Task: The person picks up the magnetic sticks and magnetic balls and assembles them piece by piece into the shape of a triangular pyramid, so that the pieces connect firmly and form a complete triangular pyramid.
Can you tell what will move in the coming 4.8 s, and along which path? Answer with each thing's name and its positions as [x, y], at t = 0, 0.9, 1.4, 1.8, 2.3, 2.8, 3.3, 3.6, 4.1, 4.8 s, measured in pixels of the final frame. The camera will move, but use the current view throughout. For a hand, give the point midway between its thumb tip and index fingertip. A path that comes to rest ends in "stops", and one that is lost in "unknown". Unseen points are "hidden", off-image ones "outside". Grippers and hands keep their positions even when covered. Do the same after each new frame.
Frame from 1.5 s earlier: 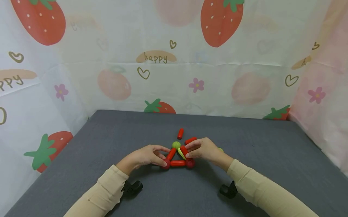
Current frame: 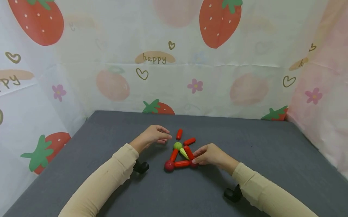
red magnetic stick: [179, 134] [180, 134] [177, 134] [174, 133] [177, 138] [179, 142] [180, 143] [179, 144] [180, 143] [180, 140]
left hand: [169, 133] [177, 133] [174, 134] [172, 133] [175, 138] [177, 141] [177, 142] [177, 143] [173, 144] [169, 155]
right hand: [189, 155] [191, 154] [192, 153] [192, 152] [191, 152] [191, 152] [192, 152] [192, 152] [192, 152] [191, 141]

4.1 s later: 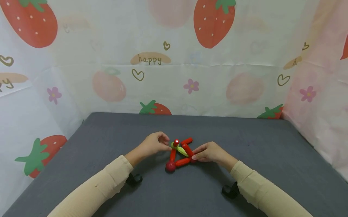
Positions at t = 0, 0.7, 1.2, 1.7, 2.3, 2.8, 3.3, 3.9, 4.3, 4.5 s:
red magnetic stick: [187, 141] [187, 141] [186, 142] [187, 141] [191, 133] [183, 138] [179, 137] [170, 145] stops
left hand: [169, 144] [166, 155] [166, 155] [166, 154] [167, 144] [174, 135] [174, 133] [170, 138] [172, 141] [172, 141]
right hand: [189, 152] [188, 141] [186, 136] [188, 137] [192, 132] [186, 135] [182, 136] [185, 139] [182, 141] [182, 142]

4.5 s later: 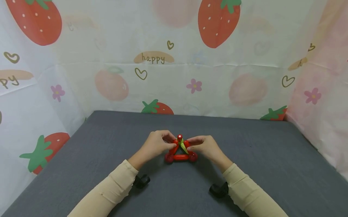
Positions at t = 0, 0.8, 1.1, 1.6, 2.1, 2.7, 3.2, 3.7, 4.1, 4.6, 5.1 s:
left hand: [174, 141] [175, 138] [176, 138] [177, 140] [177, 140] [177, 140] [176, 140] [169, 149] [170, 147] stops
right hand: [184, 142] [181, 138] [181, 138] [181, 140] [180, 140] [180, 140] [181, 139] [187, 147] [192, 142] [209, 144] [209, 148]

